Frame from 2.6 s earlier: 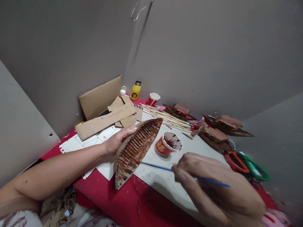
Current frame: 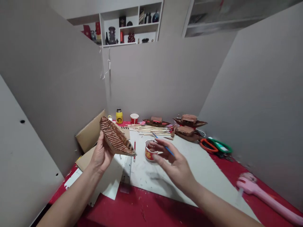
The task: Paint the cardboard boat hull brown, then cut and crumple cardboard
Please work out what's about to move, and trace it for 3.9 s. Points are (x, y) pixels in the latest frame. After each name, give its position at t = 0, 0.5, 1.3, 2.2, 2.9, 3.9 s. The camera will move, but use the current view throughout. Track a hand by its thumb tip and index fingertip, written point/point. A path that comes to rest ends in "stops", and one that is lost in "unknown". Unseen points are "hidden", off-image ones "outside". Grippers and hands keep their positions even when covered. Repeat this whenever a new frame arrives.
brown cardboard boat hull: (116, 139) (134, 143) (185, 159) (185, 170) (180, 170) (170, 163)
blue paintbrush: (164, 145) (174, 144) (196, 141) (194, 147) (186, 149) (182, 151)
left hand: (104, 131)/(109, 126) (122, 141)/(120, 129) (168, 163)/(157, 147) (174, 180)/(158, 151) (172, 179)/(157, 154) (170, 169)/(158, 153)
right hand: (154, 154)/(155, 141) (149, 167)/(154, 138) (202, 180)/(199, 144) (207, 194)/(200, 155) (201, 187)/(195, 157) (188, 175)/(183, 155)

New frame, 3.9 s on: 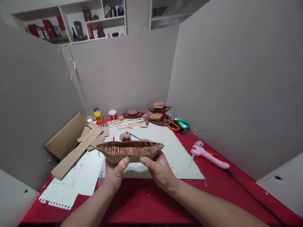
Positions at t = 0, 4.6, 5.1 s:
brown cardboard boat hull: (130, 151) (151, 135) (151, 136)
blue paintbrush: (138, 139) (165, 121) (162, 121)
right hand: (140, 157)/(141, 142) (150, 145)/(164, 126) (149, 147)/(163, 131)

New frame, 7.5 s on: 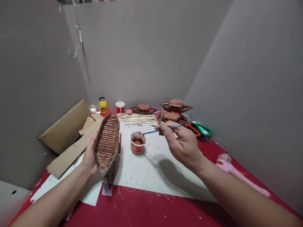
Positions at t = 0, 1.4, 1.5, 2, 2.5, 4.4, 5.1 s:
blue paintbrush: (160, 130) (155, 131) (164, 129) (142, 145) (145, 142) hidden (149, 158)
left hand: (101, 134)/(112, 134) (103, 135)/(112, 133) (103, 136)/(112, 134) (103, 137)/(115, 136) (104, 137)/(116, 137) (103, 138)/(118, 137) (103, 138)/(118, 137)
right hand: (161, 126)/(156, 131) (154, 128)/(154, 131) (164, 125)/(165, 127) (149, 139)/(146, 141) (151, 137)/(148, 138) unknown

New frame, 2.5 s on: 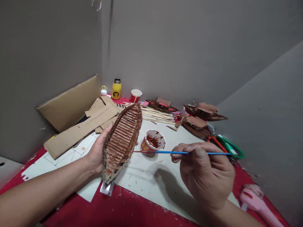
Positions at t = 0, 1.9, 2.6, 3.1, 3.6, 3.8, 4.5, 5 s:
blue paintbrush: (181, 153) hidden (184, 180) (180, 182) (219, 159) (181, 142) (164, 141) (181, 134)

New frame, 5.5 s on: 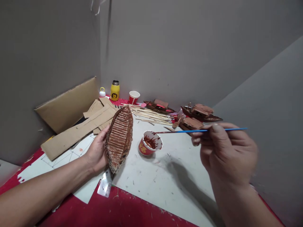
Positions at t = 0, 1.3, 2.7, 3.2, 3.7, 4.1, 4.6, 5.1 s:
brown cardboard boat hull: (119, 139) (118, 141) (115, 130) (102, 130) (107, 139) (121, 139) (110, 130) (112, 133)
blue paintbrush: (200, 131) (162, 161) hidden hidden (246, 221) (237, 221) (182, 190) outside
left hand: (112, 128)/(121, 127) (111, 129)/(127, 128) (102, 120)/(120, 123) (90, 121)/(104, 122) (96, 130)/(119, 136) (111, 126)/(134, 133) (100, 122)/(125, 121) (100, 123)/(126, 122)
right hand: (209, 123)/(205, 128) (177, 155)/(170, 157) unknown

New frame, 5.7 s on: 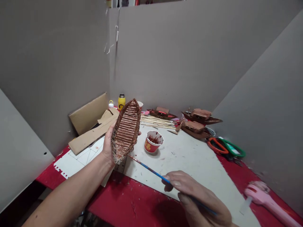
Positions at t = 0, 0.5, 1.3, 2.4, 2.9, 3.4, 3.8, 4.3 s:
blue paintbrush: (168, 182) (174, 193) (179, 198) (181, 192) (178, 192) (181, 191) (181, 186) (184, 180)
left hand: (119, 120)/(134, 126) (122, 125)/(131, 124) (123, 123)/(131, 122) (123, 124)/(128, 121) (120, 122)/(125, 123) (118, 123)/(127, 123) stops
right hand: (180, 193)/(174, 185) (183, 203)/(175, 195) (189, 205)/(178, 196) (191, 198)/(180, 190) (190, 197)/(178, 190) (193, 195)/(182, 189) (192, 192)/(182, 185) (195, 186)/(186, 180)

